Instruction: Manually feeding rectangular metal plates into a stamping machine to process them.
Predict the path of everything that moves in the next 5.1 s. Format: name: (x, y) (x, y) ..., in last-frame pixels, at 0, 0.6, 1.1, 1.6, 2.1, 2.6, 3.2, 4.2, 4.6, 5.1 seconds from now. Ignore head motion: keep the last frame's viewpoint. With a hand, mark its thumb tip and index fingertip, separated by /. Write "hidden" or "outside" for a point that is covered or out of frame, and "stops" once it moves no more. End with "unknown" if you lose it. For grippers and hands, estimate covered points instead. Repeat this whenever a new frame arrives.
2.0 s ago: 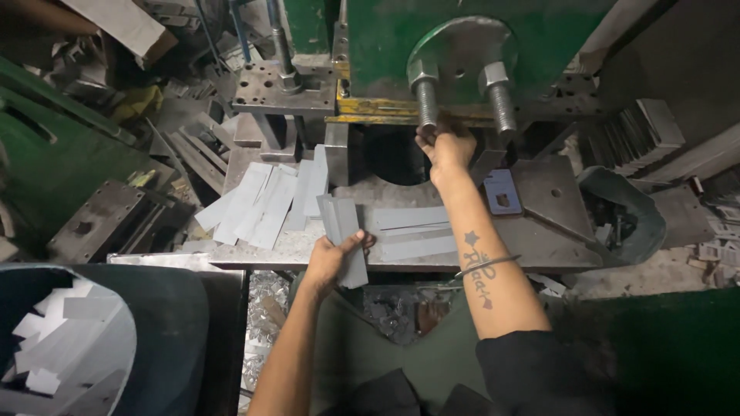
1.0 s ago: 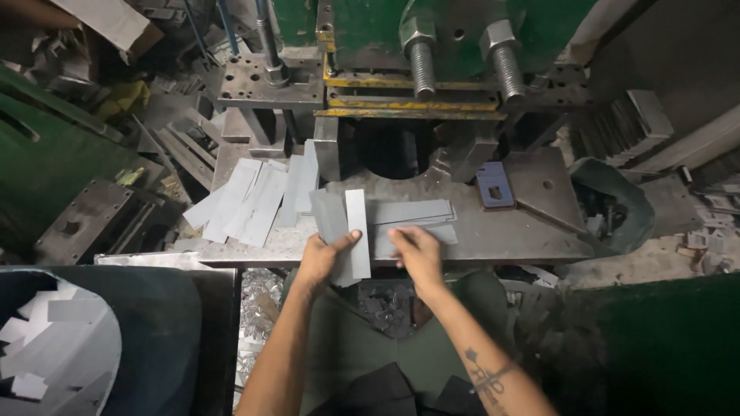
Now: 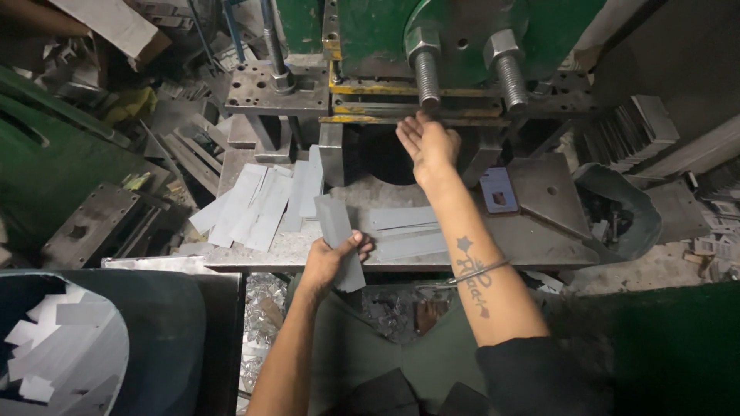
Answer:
grey rectangular metal plate: (410, 112) (409, 107) (414, 106) (410, 108) (406, 110) (409, 235) (409, 237) hidden hidden hidden
grey rectangular metal plate: hidden hidden hidden hidden hidden hidden (353, 242) (404, 115) (399, 111) (402, 108)
left hand: (363, 233)/(360, 234) (363, 236)/(359, 236) (362, 235)/(360, 237) (360, 233)/(359, 239) (354, 230)/(355, 236) (354, 230)/(349, 233) (360, 241)/(344, 242) (360, 238)/(351, 243) stops
right hand: (422, 115)/(422, 117) (419, 114)/(418, 113) (427, 109)/(429, 117) (427, 118)/(436, 117) (420, 118)/(427, 119) (412, 239)/(412, 243) (362, 233)/(363, 231) (416, 117)/(419, 117) (418, 118)/(426, 116) (411, 115)/(415, 120)

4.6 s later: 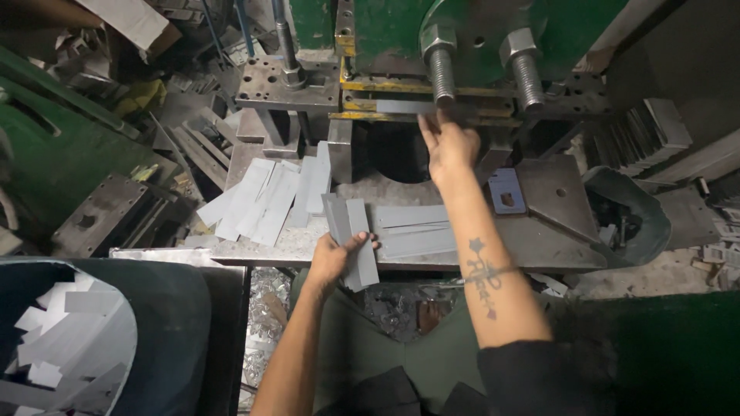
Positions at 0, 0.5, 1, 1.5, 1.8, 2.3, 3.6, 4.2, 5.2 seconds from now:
grey rectangular metal plate: (362, 242) (366, 242) (364, 243) (364, 243) (363, 243) (364, 241) (418, 175) (427, 110) (425, 110)
right hand: (441, 115)/(449, 114) (434, 112)/(438, 118) (432, 108)/(439, 120) (441, 110)/(440, 129) (436, 121)/(434, 134) (440, 117)/(442, 123) (425, 181)/(428, 181) (443, 122)/(451, 122) (440, 111)/(448, 121)

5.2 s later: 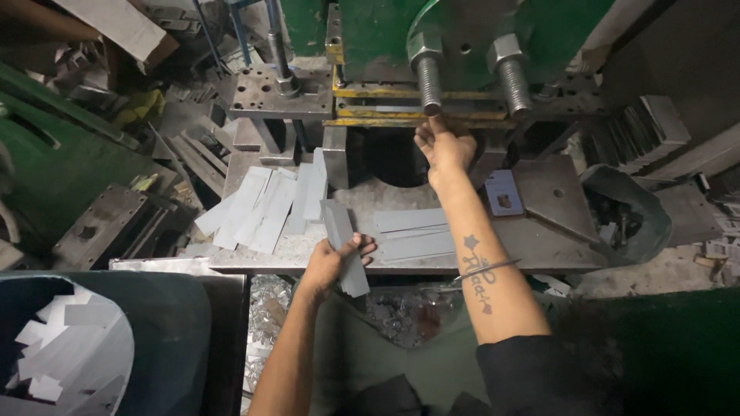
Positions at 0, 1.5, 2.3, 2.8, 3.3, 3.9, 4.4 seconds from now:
grey rectangular metal plate: (419, 110) (426, 234) hidden hidden hidden hidden hidden
grey rectangular metal plate: hidden (367, 236) (416, 110) (420, 104) (420, 104) (424, 159) (429, 207)
right hand: (434, 111)/(442, 121) (392, 233)/(394, 234) (424, 120)/(427, 119) (430, 109)/(431, 113) (430, 110)/(431, 115) (433, 113)/(442, 111) (431, 212)/(434, 216)

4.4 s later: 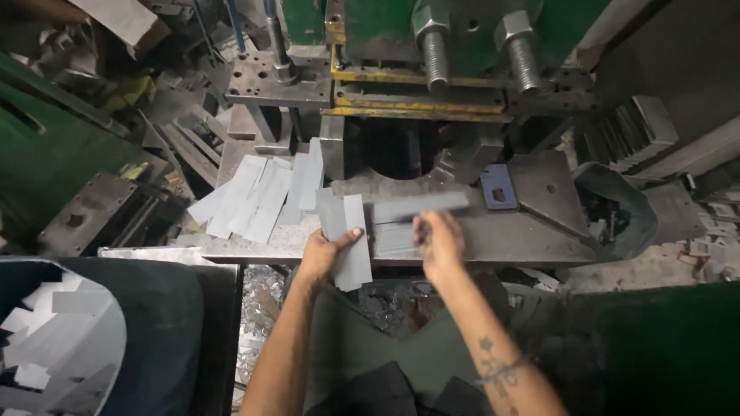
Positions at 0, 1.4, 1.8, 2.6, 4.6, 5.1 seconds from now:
bunch of grey metal plates: (339, 237) (340, 245) (340, 246) (340, 250) (329, 252) (300, 214)
grey rectangular metal plate: (357, 238) (418, 106) (421, 106) (416, 130) hidden hidden
left hand: (362, 234)/(350, 235) (353, 224)/(356, 232) (354, 225)/(357, 233) (349, 226)/(353, 234) (337, 231)/(343, 247) (316, 218)/(309, 207)
right hand: (423, 210)/(426, 214) (424, 113)/(424, 118) (430, 110)/(430, 121) (427, 135)/(427, 139) unknown

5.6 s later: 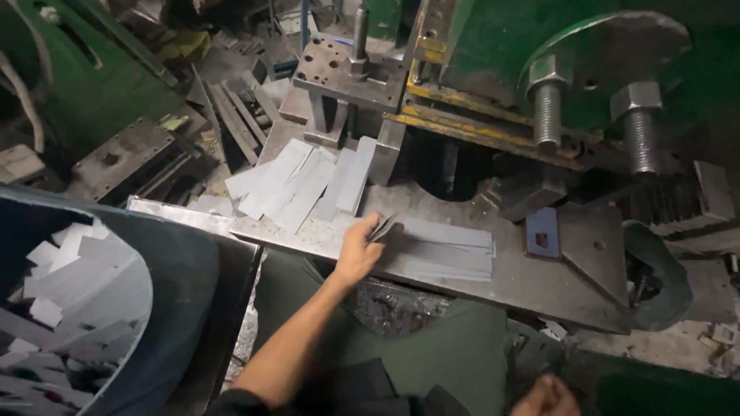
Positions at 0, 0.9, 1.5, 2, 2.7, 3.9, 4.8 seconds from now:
bunch of grey metal plates: (380, 230) (361, 270) (382, 254) (387, 212) (383, 208) (382, 224) (370, 232)
grey rectangular metal plate: hidden hidden hidden hidden hidden (409, 230) (485, 125)
left hand: (376, 247)/(382, 236) (367, 287)/(356, 305) (389, 273)/(384, 280) (391, 229)/(395, 209) (384, 230)/(390, 212) (399, 248)/(392, 245) (391, 246)/(389, 244)
right hand: (546, 378)/(548, 385) (424, 344)/(422, 341) (420, 342)/(417, 341) (420, 343)/(419, 340) (421, 343)/(421, 340) (416, 222)/(417, 224) (492, 131)/(496, 133)

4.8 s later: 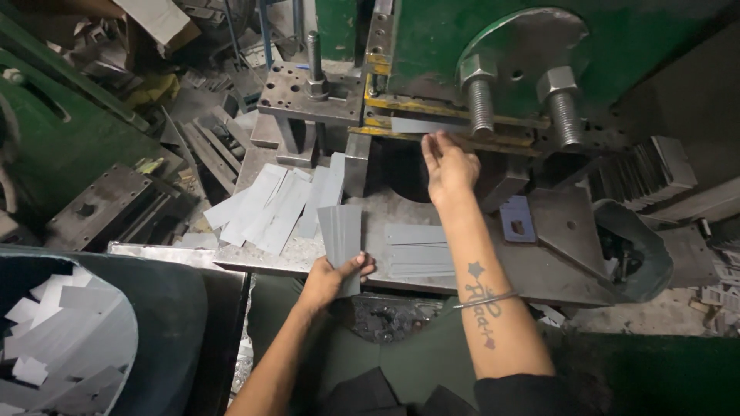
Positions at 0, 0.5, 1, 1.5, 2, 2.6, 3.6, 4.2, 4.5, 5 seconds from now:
bunch of grey metal plates: (342, 246) (338, 245) (341, 239) (346, 227) (346, 207) (344, 199) stops
grey rectangular metal plate: (435, 128) (439, 122) (445, 114) (443, 113) (442, 110) (437, 130) hidden hidden hidden hidden
grey rectangular metal plate: hidden hidden hidden hidden (363, 209) (371, 199) (446, 130) (444, 113) (443, 111) hidden
left hand: (364, 256)/(364, 255) (364, 253)/(361, 256) (359, 245)/(360, 251) (367, 228)/(361, 236) (374, 218)/(364, 224) (381, 210)/(369, 212) (369, 205)/(374, 202) (365, 203)/(372, 204) (366, 204)/(374, 207) (356, 200)/(369, 209)
right hand: (441, 133)/(446, 134) (449, 129)/(451, 131) (455, 118)/(455, 128) (452, 117)/(453, 126) (451, 114)/(454, 124) (445, 135)/(449, 140) (448, 137)/(455, 144) (446, 116)/(447, 126) stops

